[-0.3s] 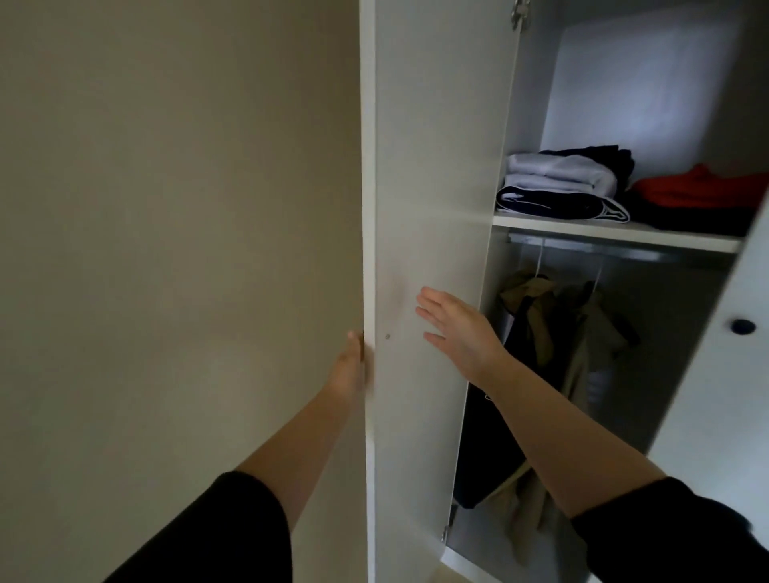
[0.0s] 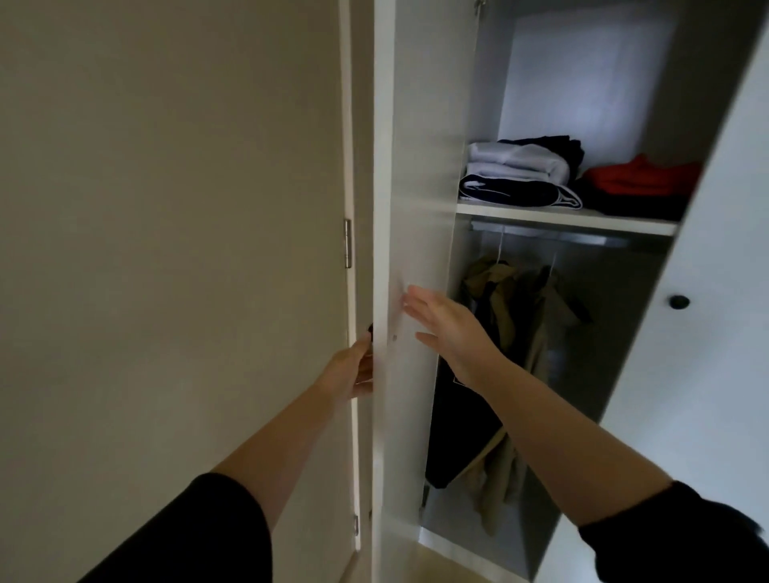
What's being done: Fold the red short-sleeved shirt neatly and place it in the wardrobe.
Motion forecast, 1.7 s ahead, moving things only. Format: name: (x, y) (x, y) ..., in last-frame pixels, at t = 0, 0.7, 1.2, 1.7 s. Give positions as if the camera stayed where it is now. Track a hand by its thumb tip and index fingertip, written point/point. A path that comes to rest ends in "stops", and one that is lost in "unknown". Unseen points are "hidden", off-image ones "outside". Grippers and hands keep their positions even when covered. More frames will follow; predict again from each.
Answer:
white wardrobe door with black knob: (419, 252) (557, 244) (549, 231) (556, 215)
left hand: (374, 333)/(390, 353) (634, 318)/(622, 323) (636, 291)/(632, 302) (665, 262)/(647, 262)
right hand: (415, 294)/(406, 286) (680, 306)/(658, 300) (686, 299)/(674, 304) (703, 270)/(699, 250)

